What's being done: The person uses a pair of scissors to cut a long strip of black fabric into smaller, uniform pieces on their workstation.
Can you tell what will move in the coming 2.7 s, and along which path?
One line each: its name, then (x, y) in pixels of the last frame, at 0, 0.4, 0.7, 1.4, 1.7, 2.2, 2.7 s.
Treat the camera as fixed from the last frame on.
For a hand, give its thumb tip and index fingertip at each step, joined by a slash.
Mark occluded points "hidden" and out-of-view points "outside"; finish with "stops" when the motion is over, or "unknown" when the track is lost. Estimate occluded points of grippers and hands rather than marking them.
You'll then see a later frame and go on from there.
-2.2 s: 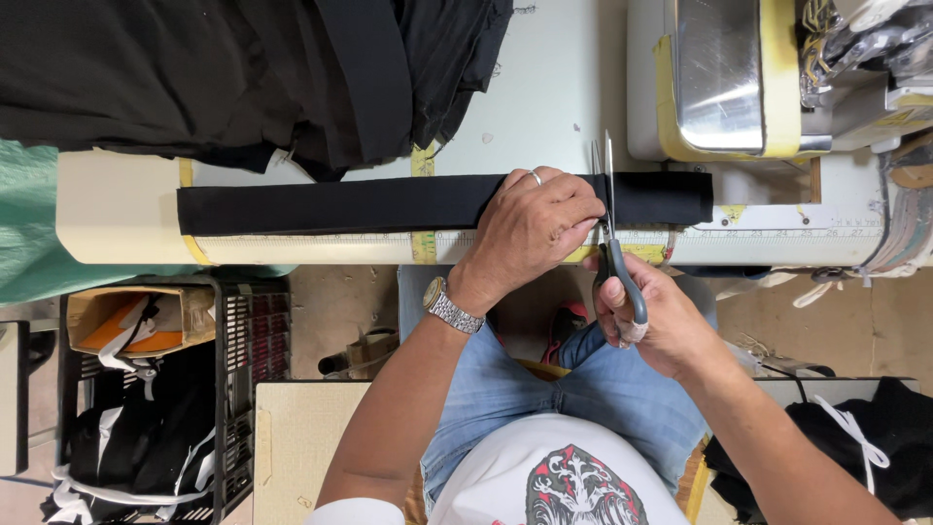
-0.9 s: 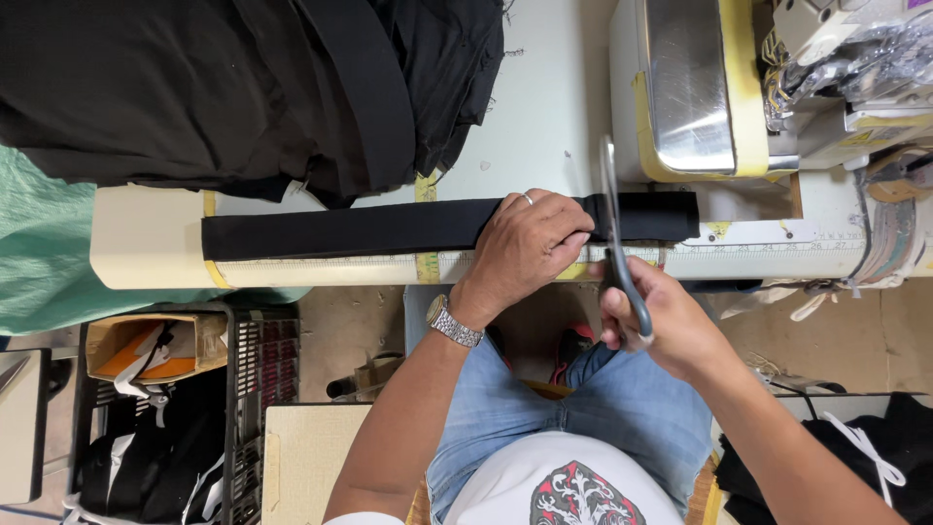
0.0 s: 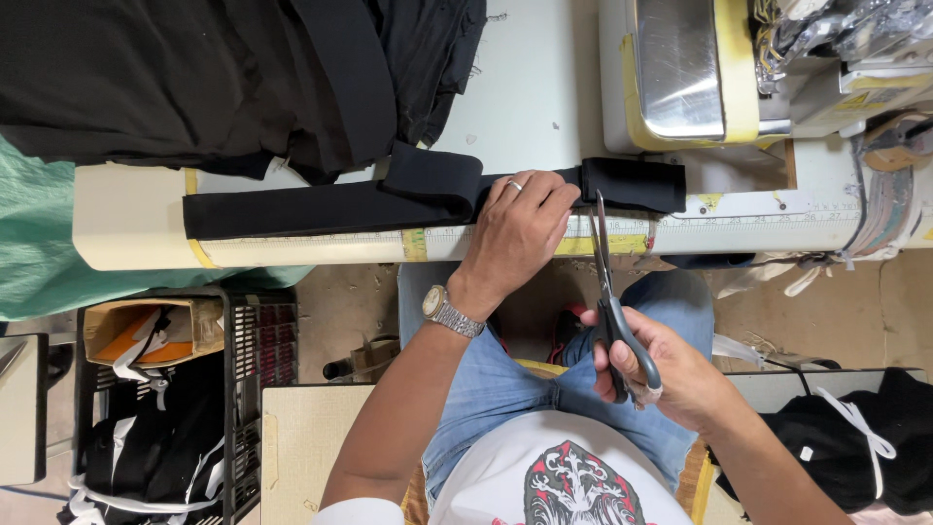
grey-handled scissors: (608, 302) (593, 275) (589, 255) (593, 254) (592, 258) (598, 252) (591, 275)
left hand: (561, 206)/(570, 198) (567, 207)/(576, 202) (566, 210)/(573, 206) (579, 196)/(573, 188) (576, 199)/(575, 195) stops
right hand: (615, 351)/(585, 323) (582, 312)/(572, 294) (575, 291)/(569, 278) (583, 300)/(568, 277) (580, 304)/(575, 288) (588, 294)/(578, 280) (575, 311)/(576, 299)

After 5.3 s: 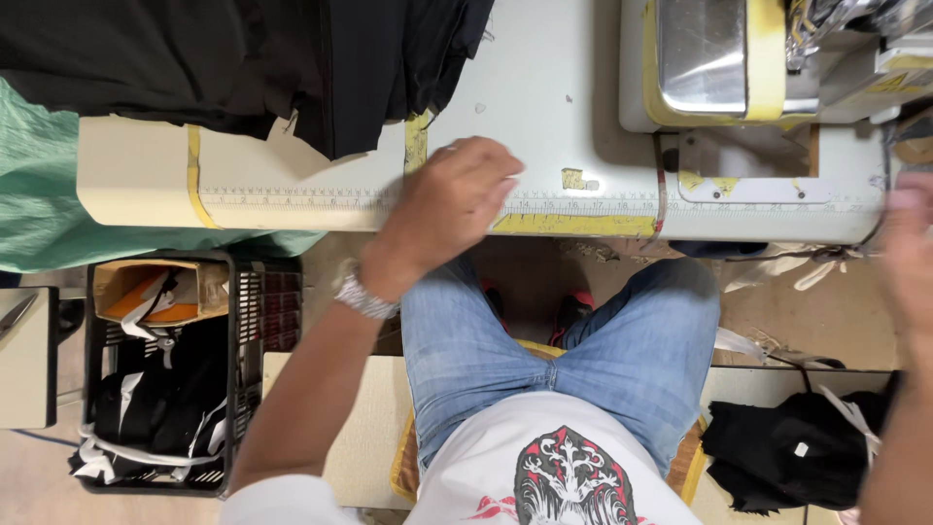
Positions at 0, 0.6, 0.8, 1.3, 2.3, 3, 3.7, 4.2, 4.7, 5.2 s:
left hand: (511, 177)/(523, 169) (576, 158)/(568, 169) (580, 155)/(568, 164) (578, 156)/(569, 167) (572, 163)/(570, 171) (570, 155)/(573, 158) (567, 182)/(559, 187) (564, 180)/(551, 189) (564, 179)/(553, 187) (559, 190)/(575, 162)

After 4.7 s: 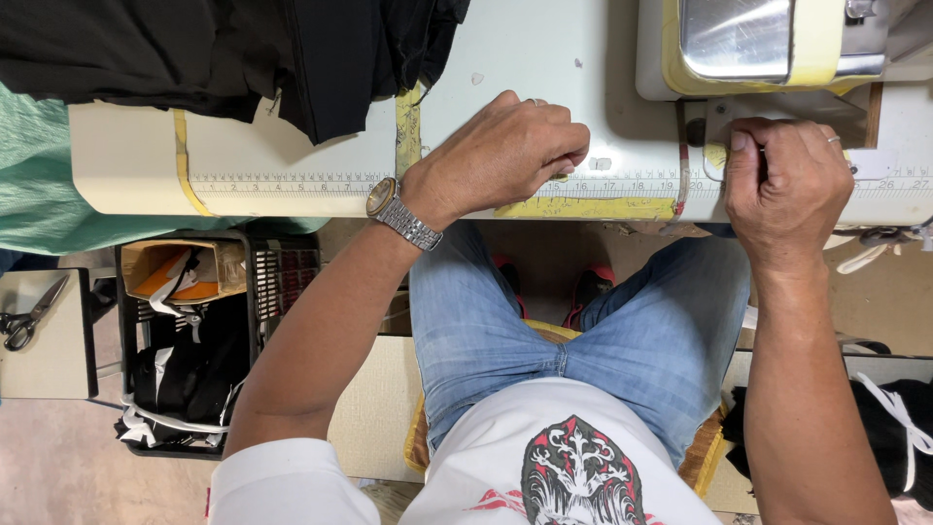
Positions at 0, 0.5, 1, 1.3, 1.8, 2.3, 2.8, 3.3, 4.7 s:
left hand: (570, 159)/(557, 168) (564, 172)/(582, 140) (558, 159)/(561, 97) (536, 172)/(563, 162) (557, 188)/(569, 145) (571, 216)/(575, 173) (571, 215)/(572, 192) (554, 207)/(561, 189) (561, 198)/(573, 189)
right hand: (745, 132)/(741, 149) (746, 130)/(742, 148) (747, 130)/(741, 145) (747, 132)/(745, 148) (747, 132)/(743, 143) (785, 145)/(777, 140) outside (720, 223)/(740, 244) outside

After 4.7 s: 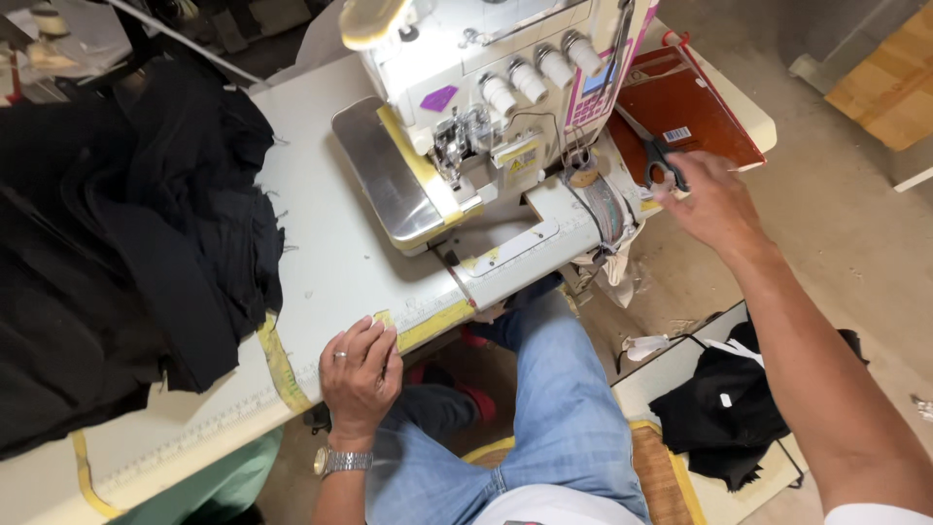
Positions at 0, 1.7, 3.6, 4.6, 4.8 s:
grey-handled scissors: (653, 149) hidden hidden hidden (616, 145)
stack of black fabric strips: hidden (167, 281) (441, 344) (368, 300) (377, 303)
left hand: (391, 341)/(395, 332) (198, 352)/(159, 342) (378, 405)/(390, 386) (465, 295)/(457, 283) (512, 268)/(514, 273)
right hand: (660, 198)/(668, 162) (613, 261)/(604, 241) (572, 300)/(541, 253) (521, 231)/(525, 207) (547, 231)/(545, 218)

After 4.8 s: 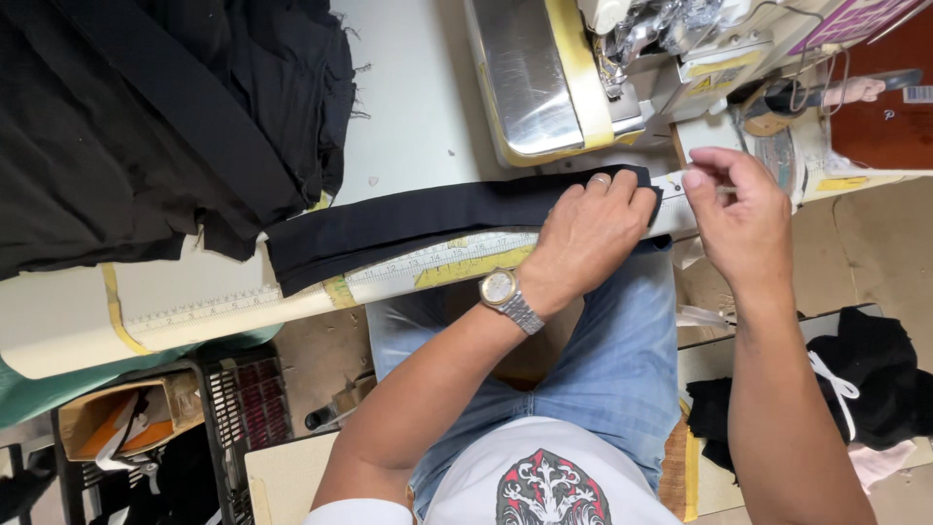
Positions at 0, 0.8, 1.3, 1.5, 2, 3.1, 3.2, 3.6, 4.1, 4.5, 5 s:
stack of black fabric strips: (459, 213) (455, 212) (472, 211) (468, 211) (462, 214) (484, 211) stops
single black fabric strip: hidden (462, 205) (500, 199) (485, 201) (473, 205) (595, 197) (584, 199) (541, 315) (588, 338) (570, 334) (570, 289)
left hand: (626, 209)/(627, 216) (615, 204)/(614, 199) (472, 222)/(467, 174) (464, 246)/(449, 203) (588, 229)/(602, 178) (307, 237)/(329, 179) (265, 237)/(301, 177) (503, 332)/(505, 328) (581, 319)/(585, 314) (572, 311)/(568, 310) (564, 264)/(561, 247)
right hand: (692, 175)/(694, 155) (639, 195)/(632, 203) (682, 160)/(681, 181) (668, 179)/(671, 182) (670, 177)/(674, 189) unknown

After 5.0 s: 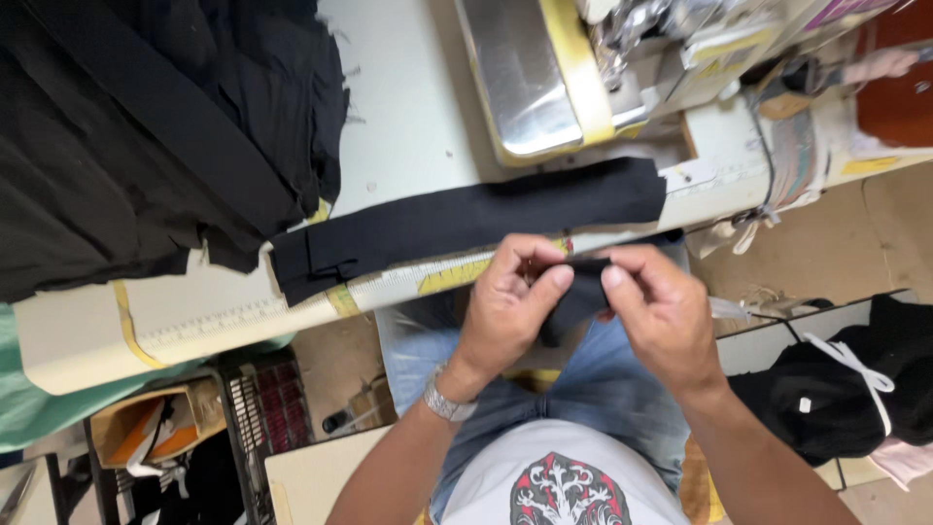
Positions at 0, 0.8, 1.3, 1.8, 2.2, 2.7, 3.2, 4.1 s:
single black fabric strip: (577, 295) (582, 114) (510, 68) stops
single black fabric strip: hidden hidden hidden (525, 212) (539, 252) (745, 371) (593, 314) (555, 323)
left hand: (570, 269)/(566, 253) (560, 80)/(575, 75) (579, 217)/(574, 201) (449, 252)/(463, 194) (270, 299)/(265, 273) (605, 365)/(646, 325) (352, 393)/(321, 369) (558, 304)/(555, 302)
right hand: (612, 266)/(596, 256) (622, 100)/(633, 101) (653, 192)/(647, 187) (624, 193)/(626, 193) (770, 201)/(779, 183) unknown

